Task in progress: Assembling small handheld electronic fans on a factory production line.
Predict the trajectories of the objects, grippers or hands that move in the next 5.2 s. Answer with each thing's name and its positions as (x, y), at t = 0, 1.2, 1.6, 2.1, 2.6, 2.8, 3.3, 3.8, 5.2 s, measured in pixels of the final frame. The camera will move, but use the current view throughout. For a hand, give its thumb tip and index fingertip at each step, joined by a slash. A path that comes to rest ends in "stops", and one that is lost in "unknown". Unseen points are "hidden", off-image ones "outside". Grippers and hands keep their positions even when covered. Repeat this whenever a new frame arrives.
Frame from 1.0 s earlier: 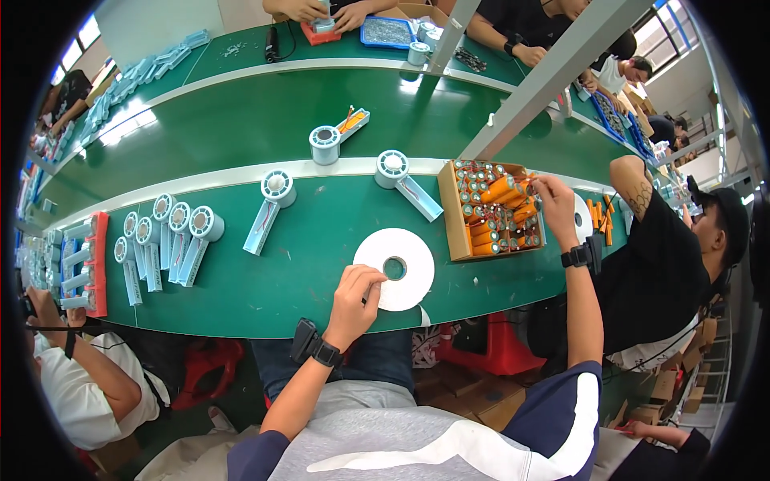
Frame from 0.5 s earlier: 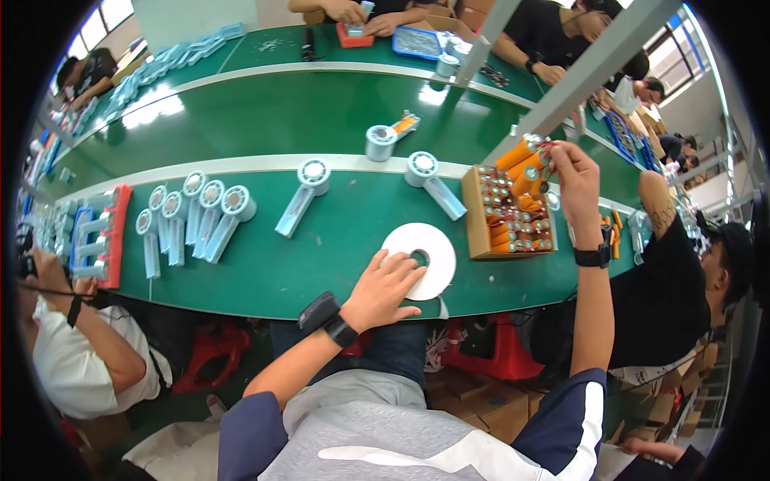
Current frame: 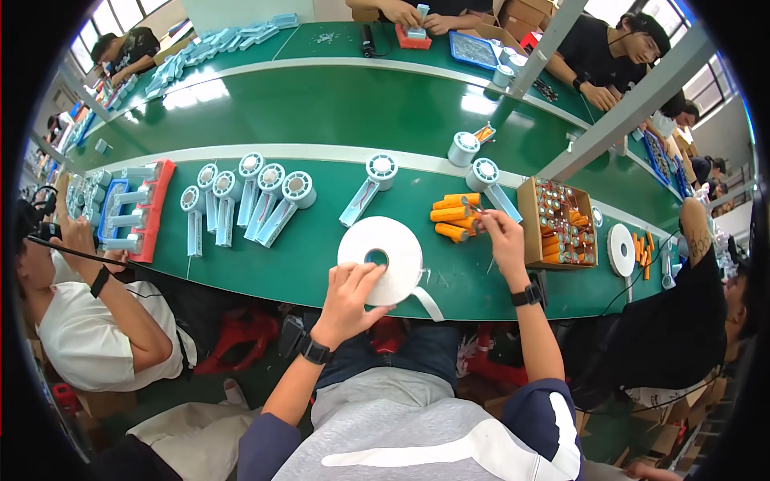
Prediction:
white tape roll: (379, 260) (384, 252) (357, 232) (361, 247) (387, 262) (393, 284) (387, 310) (395, 312) (466, 291)
bunch of orange batteries: (456, 216) (475, 224) stops
single orange battery: hidden (472, 285) (458, 325) (481, 287) (466, 324) (486, 282) (469, 316) (459, 319) (442, 323)
light blue handheld fan body: hidden hidden hidden hidden hidden hidden (403, 226) (403, 226) (382, 311)
left hand: (388, 306)/(386, 268) (398, 300)/(389, 262) (410, 283)/(386, 254) (408, 295)/(386, 255) (409, 309)/(393, 268) (411, 332)/(401, 291) (398, 356)/(388, 320) (409, 360)/(404, 332) (372, 305)/(362, 291)
right hand: (484, 215)/(479, 212) (479, 276)/(473, 270) (434, 323)/(437, 318) (471, 282)/(476, 273) (452, 314)/(452, 310) (483, 278)/(487, 268) (462, 303)/(464, 292) (465, 299)/(469, 291) (453, 310)/(453, 300)

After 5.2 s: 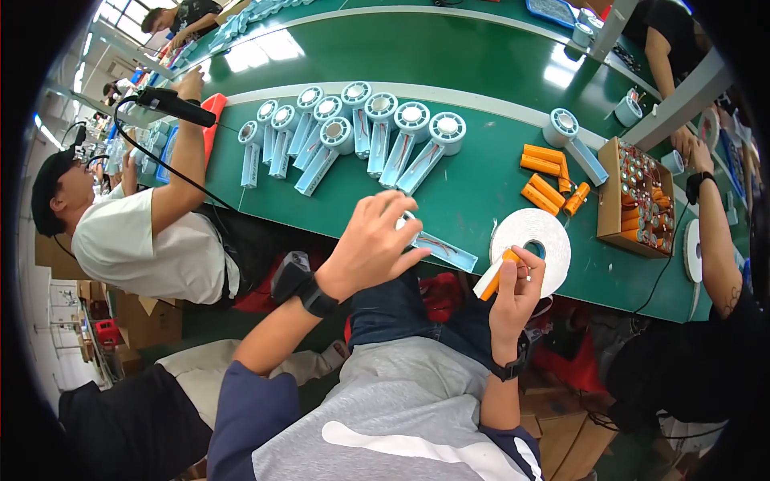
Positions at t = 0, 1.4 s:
left hand: (419, 239)/(410, 221) (410, 237)/(403, 236)
right hand: (511, 261)/(514, 250) (435, 254)/(426, 243)

